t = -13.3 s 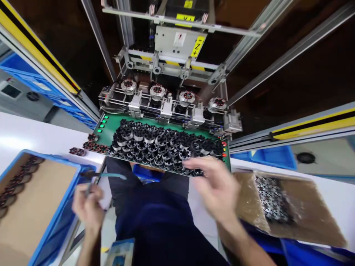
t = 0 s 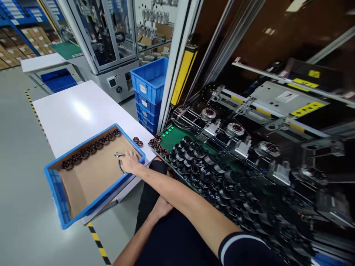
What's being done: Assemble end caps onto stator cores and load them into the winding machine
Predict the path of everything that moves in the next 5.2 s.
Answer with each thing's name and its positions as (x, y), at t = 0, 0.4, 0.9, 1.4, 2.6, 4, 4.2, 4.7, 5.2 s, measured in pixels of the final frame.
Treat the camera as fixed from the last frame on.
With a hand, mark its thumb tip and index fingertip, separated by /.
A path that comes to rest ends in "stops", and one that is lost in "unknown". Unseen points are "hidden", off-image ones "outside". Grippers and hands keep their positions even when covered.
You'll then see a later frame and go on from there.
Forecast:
copper-wound stator: (209, 113) (209, 111) (209, 110) (199, 114) hidden hidden hidden hidden hidden
copper-wound stator: (312, 174) (312, 174) (312, 174) (312, 174) (312, 174) (307, 148) (228, 131) (173, 140) hidden
right hand: (119, 167)/(119, 161) (202, 117)/(200, 112) (229, 134)/(233, 134) (235, 126)/(234, 128) (294, 134)/(279, 126) (310, 150)/(303, 152) (232, 137)/(229, 138) (172, 143)/(174, 140) (277, 154)/(268, 147)

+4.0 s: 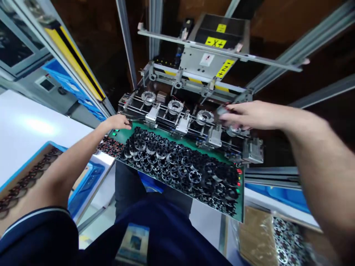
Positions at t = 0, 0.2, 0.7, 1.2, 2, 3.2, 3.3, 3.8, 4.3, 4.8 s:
copper-wound stator: (224, 114) (158, 117) (123, 138) hidden hidden hidden hidden hidden hidden hidden
steel stator core with black end caps: hidden hidden hidden hidden (181, 154) (194, 135) (198, 143) (222, 183) (206, 178) (197, 150)
steel stator core with black end caps: hidden hidden hidden hidden (162, 149) (153, 116) (157, 123) (178, 167) (176, 167) (165, 138)
left hand: (131, 128)/(127, 128) (126, 138)/(123, 137) (114, 142)/(116, 138) (107, 169)/(110, 168) (165, 153)/(161, 146) (162, 117)/(151, 107) (165, 124)/(154, 115) (187, 174)/(186, 148) (187, 179)/(184, 155) (174, 146)/(172, 134)
right hand: (222, 117)/(220, 119) (158, 125)/(161, 126) (123, 143)/(125, 139) (182, 138)/(180, 130) (176, 158)/(182, 148) (191, 141)/(193, 124) (199, 148)/(200, 134) (241, 196)/(209, 154) (219, 186)/(207, 162) (198, 150)/(196, 138)

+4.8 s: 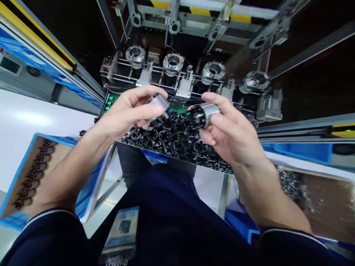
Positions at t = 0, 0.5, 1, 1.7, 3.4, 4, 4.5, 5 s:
steel stator core with black end caps: (205, 115) (200, 70) (185, 80) (173, 57) hidden hidden (173, 59) (173, 59)
steel stator core with black end caps: (159, 106) (145, 60) (147, 68) (128, 168) (135, 52) stops
left hand: (173, 115)/(168, 100) (148, 79)/(146, 57) (152, 79)/(145, 61) (129, 165)/(132, 168) (130, 162)/(138, 164) (127, 160)/(134, 160) (133, 132)/(133, 123) (147, 124)/(134, 106)
right hand: (207, 115)/(201, 100) (187, 83)/(198, 64) (176, 88)/(185, 78) (161, 65)/(170, 53) (132, 62)/(133, 50) (138, 70)/(137, 49) (138, 123)/(138, 106) (161, 124)/(162, 107)

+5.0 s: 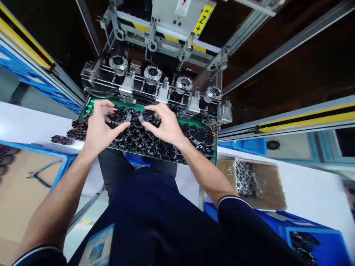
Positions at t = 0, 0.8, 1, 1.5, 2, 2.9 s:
steel stator core with black end caps: (119, 117) (164, 92) (178, 98) (196, 134) (191, 132) (163, 88)
steel stator core with black end caps: (147, 117) (203, 102) (221, 106) (228, 135) (233, 132) (200, 99)
left hand: (132, 124)/(119, 107) (172, 103)/(166, 91) (187, 106)/(179, 93) (212, 137)/(180, 130) (218, 132)/(196, 126) (171, 96)/(164, 86)
right hand: (144, 124)/(145, 109) (198, 104)/(203, 98) (220, 108)/(220, 95) (241, 144)/(223, 124) (245, 136)/(222, 116) (193, 101)/(199, 94)

